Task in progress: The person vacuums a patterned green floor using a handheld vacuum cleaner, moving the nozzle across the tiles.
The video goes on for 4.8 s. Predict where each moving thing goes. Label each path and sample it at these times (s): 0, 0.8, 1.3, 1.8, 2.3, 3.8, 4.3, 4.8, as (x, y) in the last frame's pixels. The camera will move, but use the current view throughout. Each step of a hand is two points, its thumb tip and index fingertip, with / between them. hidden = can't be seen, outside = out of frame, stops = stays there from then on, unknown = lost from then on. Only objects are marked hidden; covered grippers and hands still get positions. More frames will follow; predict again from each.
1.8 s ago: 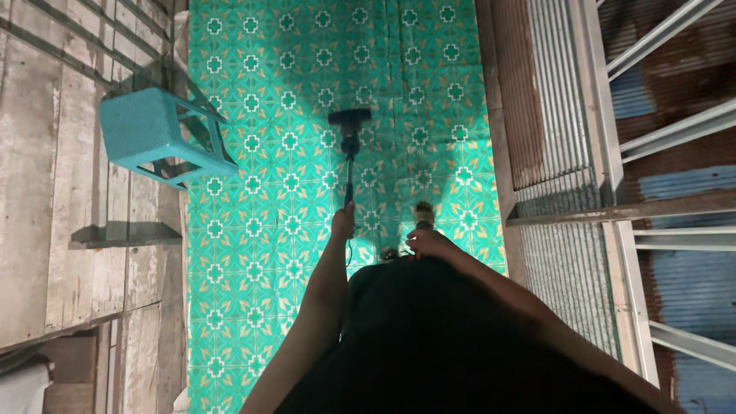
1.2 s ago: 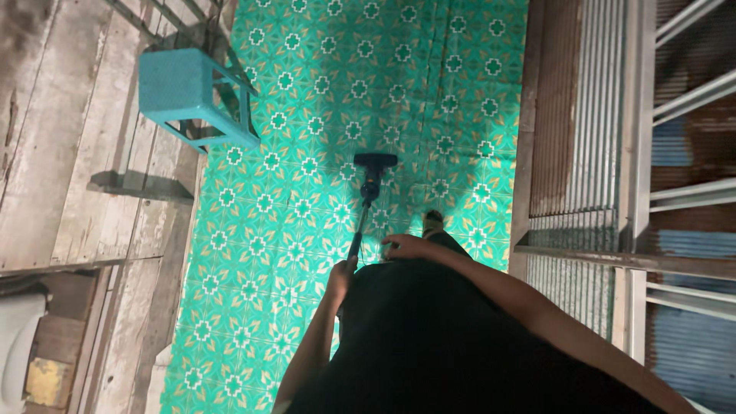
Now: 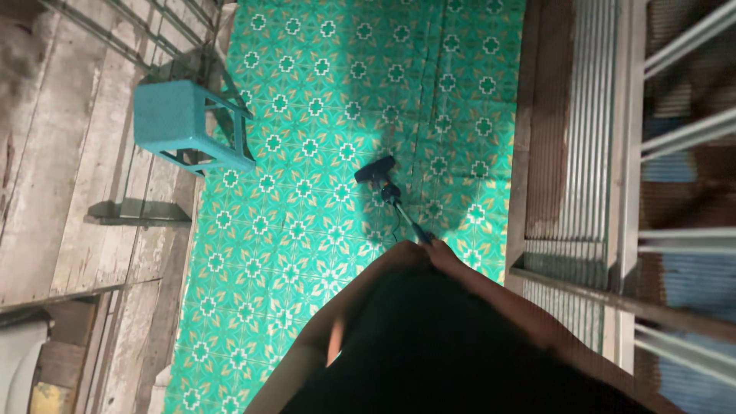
blue corded stick vacuum cleaner: (391, 194) (421, 167) (392, 135) (343, 75) (364, 76) (322, 12) outside outside
left hand: (428, 265)/(427, 260) (442, 220)/(437, 227) (429, 198)/(424, 201) (389, 145)/(386, 149) (380, 128)/(378, 134) (388, 55)/(386, 62) (342, 42)/(342, 51) (346, 11)/(345, 21)
right hand: (417, 239)/(418, 243) (475, 218)/(484, 224) (439, 179)/(446, 181) (390, 103)/(398, 101) (433, 99)/(432, 86) (381, 13)/(375, 11) outside outside

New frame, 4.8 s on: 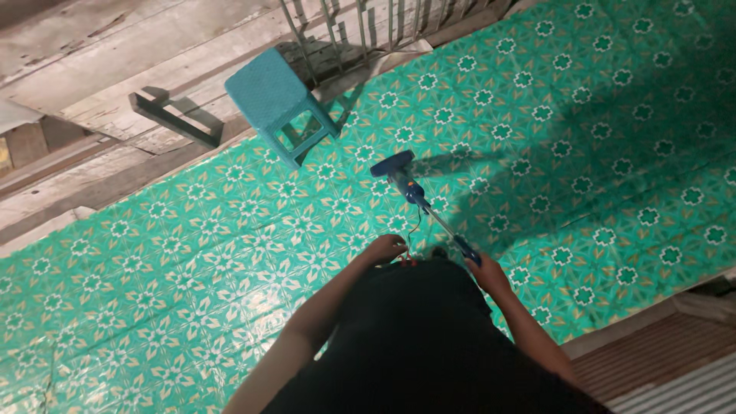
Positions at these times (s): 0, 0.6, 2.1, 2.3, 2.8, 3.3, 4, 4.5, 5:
blue corded stick vacuum cleaner: (415, 194) (410, 139) (417, 130) (407, 106) (459, 126) (475, 126) (486, 124) (496, 133) (470, 105)
left hand: (408, 248)/(406, 245) (426, 243)/(419, 239) (424, 204)/(420, 203) (425, 206)/(420, 205) (451, 204)/(446, 204) (478, 201)/(473, 200) (496, 209)/(491, 207) (505, 205)/(502, 208) (482, 179)/(480, 177)
right hand: (462, 256)/(472, 252) (446, 173)/(456, 173) (444, 175)/(447, 181) (437, 153)/(442, 154) (504, 182)/(508, 186) (517, 178)/(523, 183) (529, 172)/(535, 174) (546, 196)/(552, 196) (501, 159)/(507, 161)

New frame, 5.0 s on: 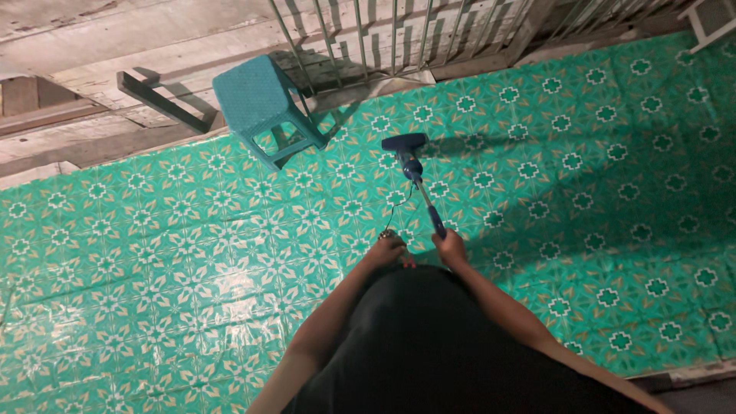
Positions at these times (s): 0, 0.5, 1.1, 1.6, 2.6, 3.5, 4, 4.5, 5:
blue corded stick vacuum cleaner: (413, 171) (407, 152) (409, 186) (396, 220) (325, 234) (226, 234) (254, 210) (209, 230) (126, 276)
left hand: (406, 247)/(407, 243) (403, 226)/(405, 223) (427, 214)/(427, 211) (446, 233)/(442, 230) (363, 250)/(361, 249) (293, 220)/(293, 220) (295, 206)/(295, 207) (267, 211)/(271, 212) (210, 251)/(213, 251)
right hand: (429, 231)/(437, 234) (433, 217)/(441, 216) (490, 230)/(488, 221) (489, 219)/(490, 214) (392, 200)/(383, 191) (269, 203)/(267, 201) (312, 170)/(301, 168) (264, 192)/(260, 192) (175, 247)/(176, 244)

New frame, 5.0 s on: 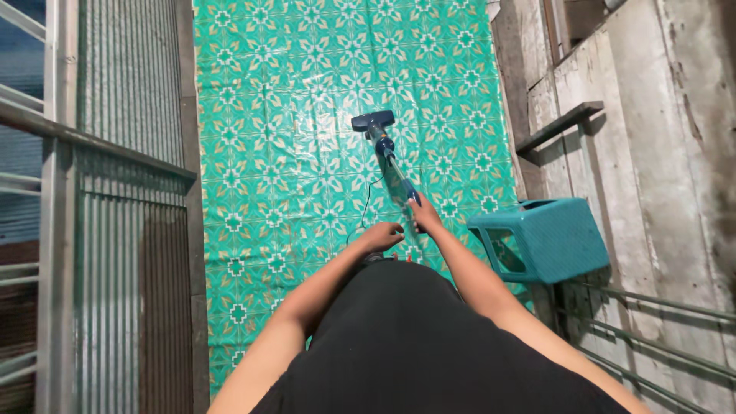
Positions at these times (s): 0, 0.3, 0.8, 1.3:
blue corded stick vacuum cleaner: (385, 148) (382, 145) (373, 92) (375, 4)
left hand: (401, 236)/(400, 231) (391, 219)/(392, 214) (395, 174)/(394, 153) (397, 81)/(391, 72)
right hand: (410, 199)/(412, 194) (406, 204)/(411, 195) (390, 149)/(397, 137) (382, 55)/(387, 60)

